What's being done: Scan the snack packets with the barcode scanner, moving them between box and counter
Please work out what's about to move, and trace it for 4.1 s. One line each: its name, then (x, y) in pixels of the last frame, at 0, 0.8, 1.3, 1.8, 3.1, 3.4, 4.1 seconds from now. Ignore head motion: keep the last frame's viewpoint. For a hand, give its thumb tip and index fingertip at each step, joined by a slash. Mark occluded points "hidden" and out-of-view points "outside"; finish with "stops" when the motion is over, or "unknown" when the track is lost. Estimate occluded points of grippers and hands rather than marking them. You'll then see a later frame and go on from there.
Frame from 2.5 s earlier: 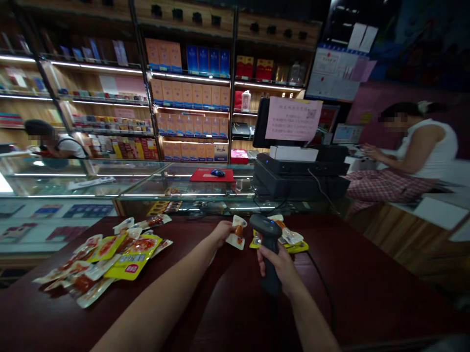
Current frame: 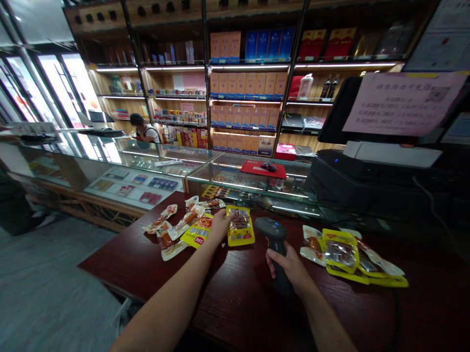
black handheld barcode scanner: (277, 252) (276, 254) (289, 252) (385, 286) (300, 256) (285, 256) (290, 257)
yellow snack packet: (239, 226) (242, 223) (256, 226) hidden (343, 245) stops
yellow snack packet: (199, 231) (199, 231) (199, 231) (199, 231) (210, 225) (209, 217) (246, 217)
left hand: (236, 214)/(235, 215) (236, 217)/(235, 219) (246, 217)/(245, 218) unknown
right hand: (266, 248)/(268, 242) (264, 252)/(267, 247) (279, 247)/(279, 241) (367, 272)/(368, 277) (288, 248)/(291, 248) (275, 250)/(275, 247) (280, 252)/(280, 246)

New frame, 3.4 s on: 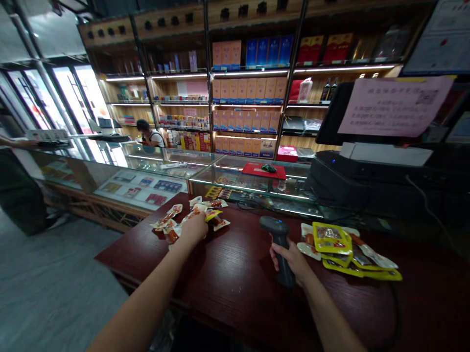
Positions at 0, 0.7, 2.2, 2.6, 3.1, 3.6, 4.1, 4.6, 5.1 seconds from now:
black handheld barcode scanner: (281, 248) (285, 249) (319, 258) (382, 279) (375, 276) (298, 252) (265, 242) (273, 241) (275, 241)
yellow snack packet: (211, 215) (246, 215) (272, 217) (301, 231) (312, 234) (305, 233) stops
white-edged clear snack packet: hidden hidden (189, 224) (189, 224) (189, 224) (189, 224) (192, 215) (228, 197) (238, 218)
left hand: (202, 223)/(204, 220) (235, 209)/(232, 211) (262, 216)/(259, 215) (291, 234)/(292, 225) (307, 241)/(308, 235) (234, 212)/(231, 202) (191, 226)/(189, 219) (228, 203)/(231, 202) (240, 219)/(240, 212)
right hand: (271, 242)/(272, 241) (276, 244)/(277, 239) (306, 249)/(309, 251) (365, 264)/(366, 270) (359, 263)/(361, 267) (284, 244)/(290, 249) (255, 238)/(262, 238) (263, 237)/(268, 236) (265, 237)/(270, 237)

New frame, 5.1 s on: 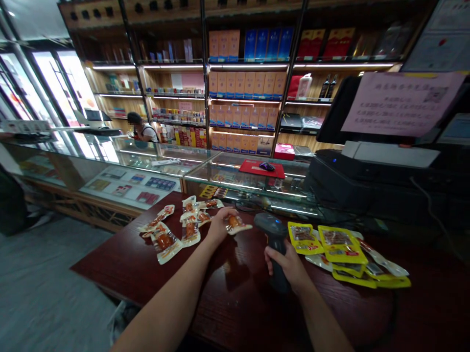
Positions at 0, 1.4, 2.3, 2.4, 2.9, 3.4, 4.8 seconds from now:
black handheld barcode scanner: (276, 249) (273, 251) (274, 252) (277, 251) (370, 281) (432, 305) (280, 249)
white-edged clear snack packet: (235, 222) (231, 214) (232, 215) (236, 215) (302, 225) (320, 236) (316, 235)
white-edged clear snack packet: (211, 204) (211, 204) (211, 204) (211, 204) (211, 204) (211, 204) (213, 192)
left hand: (238, 222)/(238, 215) (225, 217)/(222, 214) (230, 218)/(224, 215) (234, 217)/(229, 215) (306, 226)/(297, 218) (326, 242)/(318, 238) (211, 198)/(212, 199)
right hand: (265, 245)/(270, 244) (261, 250)/(266, 244) (261, 249)/(267, 244) (265, 248)/(270, 243) (352, 266)/(351, 265) (406, 283)/(404, 283) (270, 243)/(275, 243)

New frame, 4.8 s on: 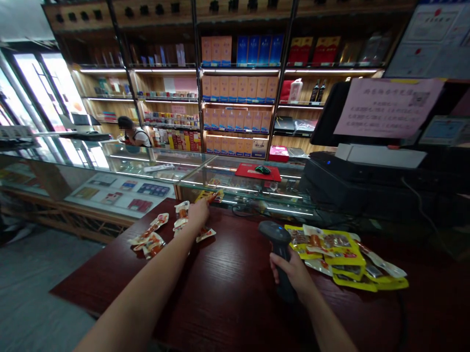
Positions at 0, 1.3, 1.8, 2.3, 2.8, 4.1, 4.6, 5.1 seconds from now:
black handheld barcode scanner: (281, 257) (272, 277) (272, 276) (312, 272) (407, 309) (278, 261) (282, 264) (278, 266)
white-edged clear snack packet: (209, 198) (233, 223) (233, 222) (261, 233) (320, 232) (320, 241) stops
white-edged clear snack packet: (205, 234) (205, 234) (205, 234) (205, 234) (205, 234) (203, 230) (223, 226) (230, 225)
left hand: (207, 205)/(208, 205) (224, 213)/(239, 212) (224, 213)/(237, 211) (264, 231)/(262, 222) (325, 229)/(316, 223) (210, 226)/(198, 227) (226, 232)/(217, 228) (224, 234)/(225, 223)
right hand: (269, 252)/(275, 251) (259, 280)/(259, 267) (260, 276)/(261, 265) (298, 266)/(298, 259) (388, 294)/(376, 284) (267, 258)/(268, 250) (270, 260)/(271, 252) (267, 265)/(268, 257)

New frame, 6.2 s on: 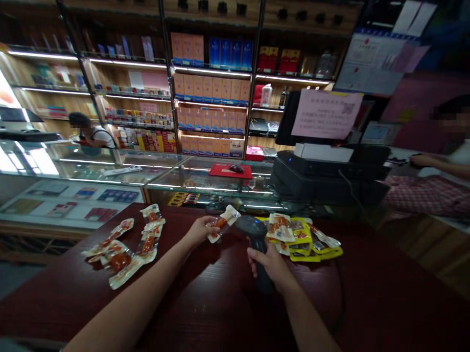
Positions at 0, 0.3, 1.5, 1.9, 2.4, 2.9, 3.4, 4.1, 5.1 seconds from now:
black handheld barcode scanner: (258, 249) (307, 258) (260, 252) (242, 246) (246, 248) (248, 249) (247, 249) (246, 253) (350, 266)
white-edged clear snack packet: (222, 223) (271, 222) (293, 226) (293, 226) (293, 226) (293, 226) (293, 226) (293, 226) hidden
white-edged clear snack packet: (151, 214) (151, 214) (151, 214) (151, 214) (207, 222) (216, 225) (211, 215) (208, 223) (293, 221)
white-edged clear snack packet: (149, 243) (149, 243) (149, 243) (157, 243) (193, 261) (194, 265) stops
white-edged clear snack packet: (120, 264) (120, 264) (133, 259) (137, 258) (173, 272) (170, 259) stops
left hand: (221, 230)/(219, 221) (273, 225)/(265, 216) (162, 215)/(148, 207) (170, 222)/(164, 216) (213, 225)/(209, 226) (214, 229)/(212, 222) (208, 225)/(207, 216) (205, 227)/(204, 224) (287, 218)/(279, 214)
right hand: (247, 247)/(249, 241) (294, 249)/(294, 247) (247, 247)/(249, 242) (230, 242)/(233, 237) (236, 244)/(238, 238) (237, 245)/(239, 239) (236, 246)/(239, 240) (234, 252)/(238, 247) (336, 254)/(332, 254)

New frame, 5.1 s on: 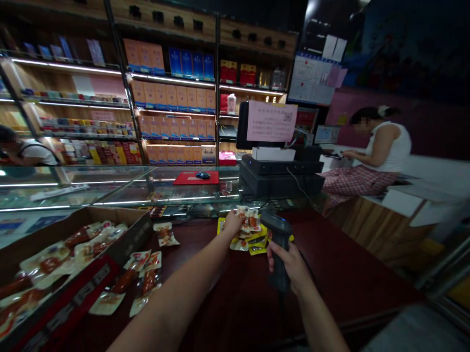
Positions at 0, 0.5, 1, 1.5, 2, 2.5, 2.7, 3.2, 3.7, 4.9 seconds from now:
black handheld barcode scanner: (280, 248) (281, 249) (247, 249) (199, 245) (206, 247) (203, 249) (203, 249) (203, 249) (200, 254) (230, 247)
white-edged clear snack packet: (166, 235) (166, 235) (166, 235) (172, 235) (178, 222) (171, 223) (175, 229) (172, 226) (168, 227) (202, 220)
left hand: (246, 217)/(240, 214) (251, 219)/(241, 220) (208, 224)/(202, 224) (174, 235)/(160, 239) (169, 231)/(166, 224) (161, 228)/(164, 222) (152, 225)/(167, 224) (162, 230)/(170, 224) (165, 228)/(163, 224) (200, 218)/(199, 217)
right hand: (268, 240)/(270, 242) (271, 242)/(271, 242) (235, 244)/(240, 248) (186, 245)/(194, 239) (193, 246)/(199, 241) (192, 248)/(198, 242) (192, 248)/(198, 242) (191, 250)/(196, 243) (188, 256)/(195, 250) (219, 243)/(225, 242)

